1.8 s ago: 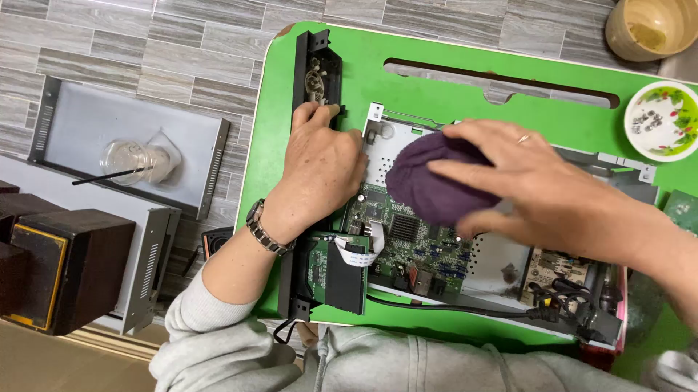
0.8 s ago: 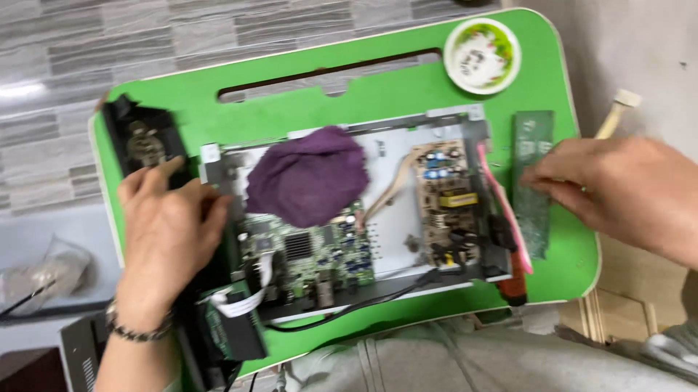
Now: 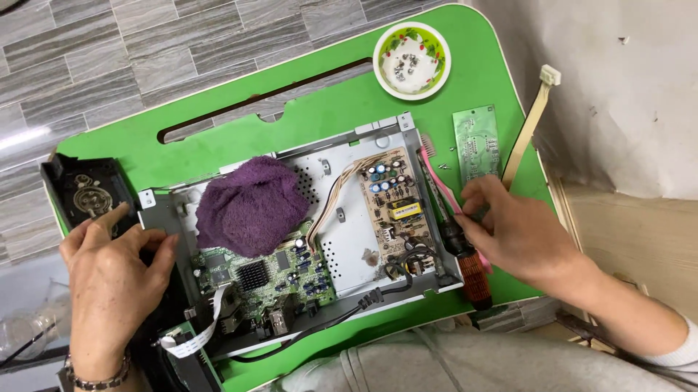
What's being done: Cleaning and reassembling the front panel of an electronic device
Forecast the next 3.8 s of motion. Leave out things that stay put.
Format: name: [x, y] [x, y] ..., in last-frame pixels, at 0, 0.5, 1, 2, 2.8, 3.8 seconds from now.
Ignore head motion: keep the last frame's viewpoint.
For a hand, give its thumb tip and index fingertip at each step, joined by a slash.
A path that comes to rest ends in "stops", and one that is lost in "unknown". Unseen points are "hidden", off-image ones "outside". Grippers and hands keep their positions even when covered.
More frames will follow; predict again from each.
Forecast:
purple cloth: [252, 207] [252, 207] [252, 207] [224, 204] [232, 191] [233, 197]
pink toothbrush: [452, 204] [465, 190] [253, 288] [210, 231] [223, 234] [221, 237]
right hand: [461, 221]/[467, 202] [472, 210]/[463, 163] [334, 271]/[314, 288] [243, 229]/[202, 231] [247, 237]/[210, 228] [255, 246]/[220, 233]

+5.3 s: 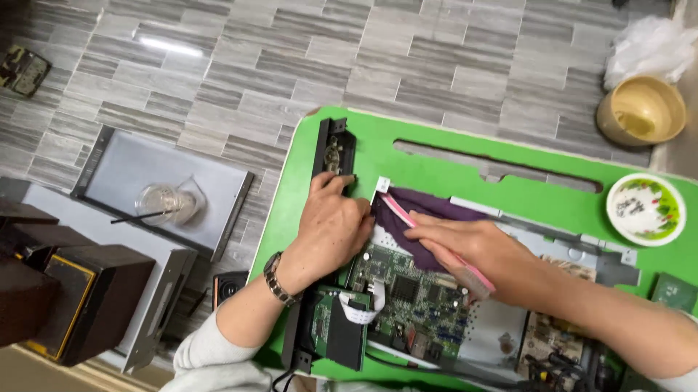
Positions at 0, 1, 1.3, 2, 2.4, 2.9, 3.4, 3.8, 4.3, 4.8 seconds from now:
purple cloth: [423, 218] [443, 223] [458, 231] [442, 226] [440, 230] [438, 235] [439, 229] [435, 229] [434, 237] [434, 237]
pink toothbrush: [436, 245] [430, 264] [449, 267] [423, 266] [427, 270] [436, 292] [422, 276] [434, 271] [488, 312] [665, 365]
left hand: [369, 225]/[362, 221] [369, 222]/[361, 219] [372, 219]/[359, 225] [372, 220]/[361, 222] [370, 223]/[359, 223] [372, 221]/[358, 225] [375, 222]/[364, 223] [373, 217]/[363, 224] [379, 210]/[367, 219] [379, 223]/[360, 213]
right hand: [438, 252]/[407, 234] [432, 270]/[418, 249] [486, 304]/[445, 279] [434, 290]/[409, 263] [437, 300]/[414, 261] [447, 308]/[420, 284] [430, 301]/[402, 269] [469, 288]/[405, 262] [482, 322]/[452, 301] outside/[692, 384]

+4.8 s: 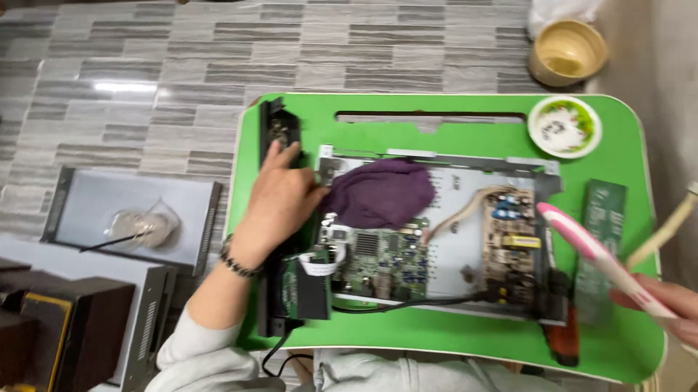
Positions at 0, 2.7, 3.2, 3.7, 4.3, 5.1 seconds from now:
purple cloth: [380, 194] [359, 196] [368, 163] [351, 158] [460, 169] [471, 187]
pink toothbrush: [611, 267] hidden hidden hidden [573, 156] [546, 170]
left hand: [328, 192]/[310, 188] [353, 191]/[365, 198] [346, 178]/[367, 130] [325, 165]/[367, 115] [442, 207]/[466, 174] [440, 214]/[466, 202]

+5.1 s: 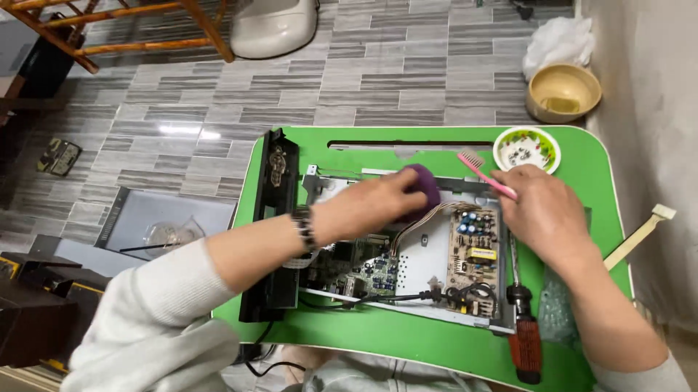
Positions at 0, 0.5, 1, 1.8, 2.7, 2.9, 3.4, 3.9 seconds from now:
purple cloth: [421, 193] [406, 206] [398, 208] [343, 201] [375, 166] [414, 130] [422, 104] [445, 142]
pink toothbrush: [493, 182] [493, 178] [495, 174] [497, 173] [499, 172] [585, 156] outside [645, 264]
left hand: [398, 217]/[419, 207] [390, 221]/[400, 219] [382, 227]/[397, 226] [324, 210]/[336, 209] [355, 159]/[387, 140] [391, 132]/[419, 91] [398, 102]/[441, 86] [449, 163]/[459, 140]
right hand: [501, 197]/[490, 177] [503, 193]/[492, 185] [498, 189]/[491, 190] [497, 190]/[492, 178] [492, 194]/[493, 176] [547, 181]/[548, 134] [656, 274]/[648, 286] [626, 275]/[604, 255]

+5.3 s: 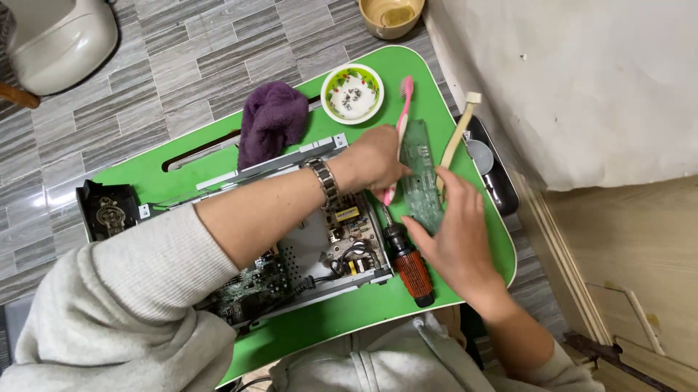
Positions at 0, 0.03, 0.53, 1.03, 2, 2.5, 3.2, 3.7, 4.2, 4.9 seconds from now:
purple cloth: [273, 120] [273, 120] [273, 120] [273, 120] [273, 120] [273, 120] [273, 120] [273, 120] [256, 138] [103, 205]
pink toothbrush: [400, 133] [401, 133] [395, 128] [396, 153] stops
green circuit board with ribbon cable: [421, 177] [421, 178] [450, 172] [438, 184] hidden hidden [424, 202] [323, 252] [323, 252] hidden
black front panel: [111, 218] [111, 218] [111, 218] [111, 218] [153, 276] [149, 277] [91, 292] [107, 290] [118, 290] [117, 291]
left hand: [410, 169]/[390, 154] [409, 169]/[389, 154] [412, 186]/[388, 157] [384, 176]/[386, 179] [92, 284]/[128, 269] [136, 270]/[110, 233] [103, 283]/[41, 252] [109, 281]/[59, 229] [96, 276]/[53, 226] [105, 290]/[55, 224]
right hand: [406, 221]/[442, 163] [401, 220]/[438, 161] [448, 215]/[497, 152] [458, 213]/[501, 163] unknown

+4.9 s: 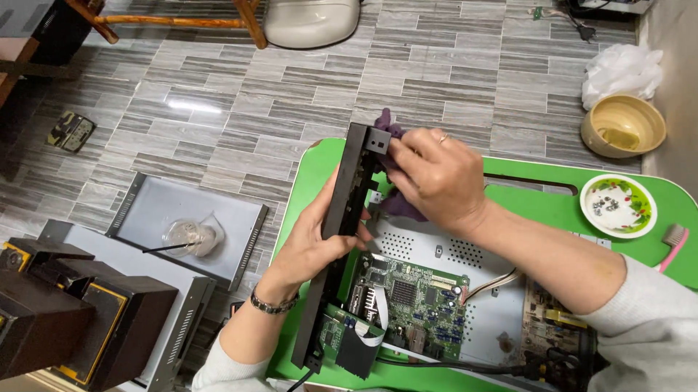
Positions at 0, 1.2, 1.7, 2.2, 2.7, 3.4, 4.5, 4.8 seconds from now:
purple cloth: [395, 174] [386, 194] [397, 200] [411, 248] stops
left hand: [357, 241]/[348, 166] [363, 208]/[360, 171] [346, 196]/[347, 177] [345, 194]/[348, 178] [353, 201]/[358, 169] [350, 197]/[345, 184] stops
right hand: [387, 164]/[393, 154] [364, 157]/[390, 160] [376, 165]/[386, 154] [377, 196]/[380, 157] [364, 185]/[374, 154] [362, 187]/[370, 156] [353, 178]/[360, 149] [359, 181]/[362, 153]

